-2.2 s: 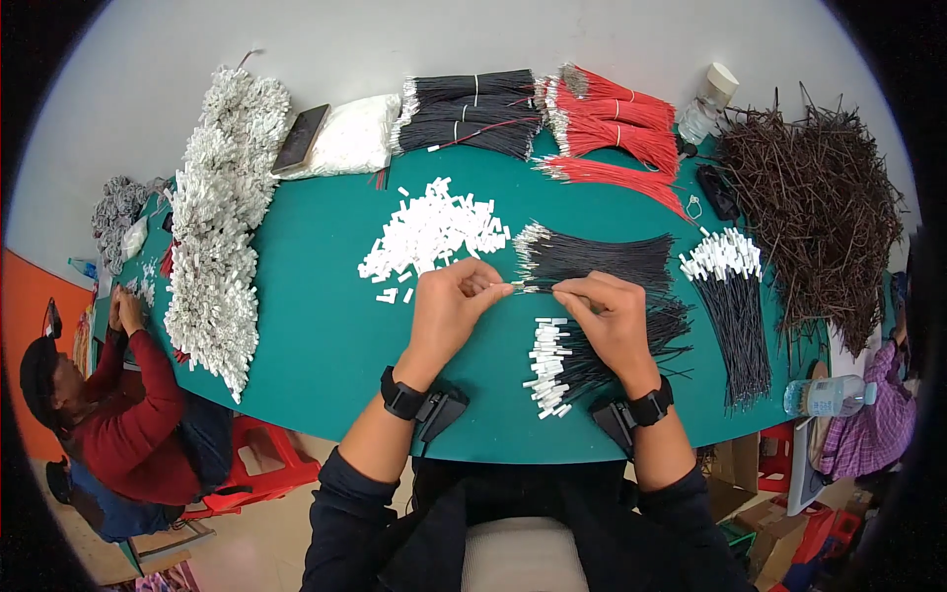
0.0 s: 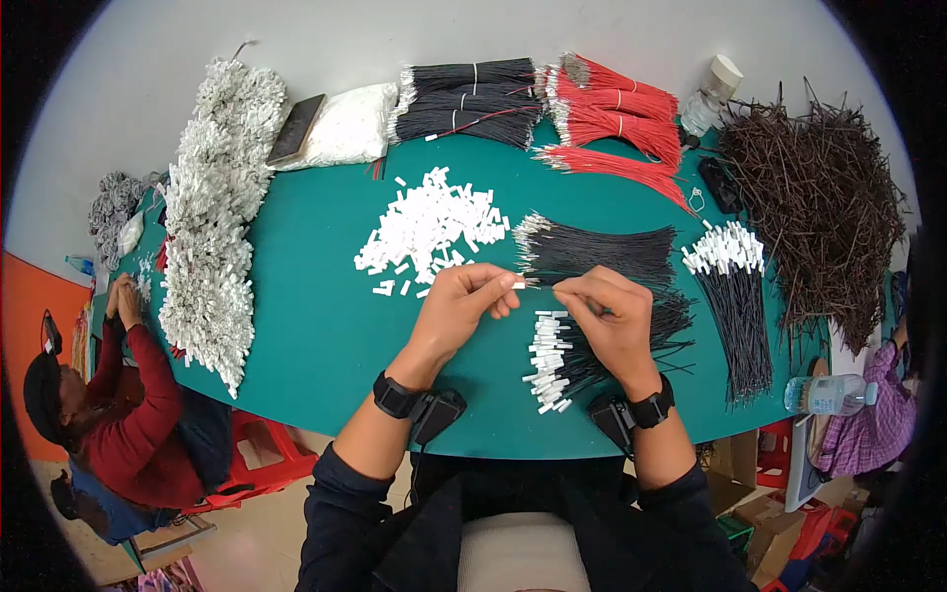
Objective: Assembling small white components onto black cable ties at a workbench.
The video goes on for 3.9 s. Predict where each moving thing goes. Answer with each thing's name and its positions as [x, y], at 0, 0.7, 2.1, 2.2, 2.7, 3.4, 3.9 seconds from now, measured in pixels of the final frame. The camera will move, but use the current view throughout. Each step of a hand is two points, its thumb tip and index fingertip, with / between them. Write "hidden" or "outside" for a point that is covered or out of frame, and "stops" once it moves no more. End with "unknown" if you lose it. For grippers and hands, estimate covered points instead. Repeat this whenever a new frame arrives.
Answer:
left hand: [510, 275]/[522, 285] [515, 282]/[528, 283] [520, 294]/[523, 287] stops

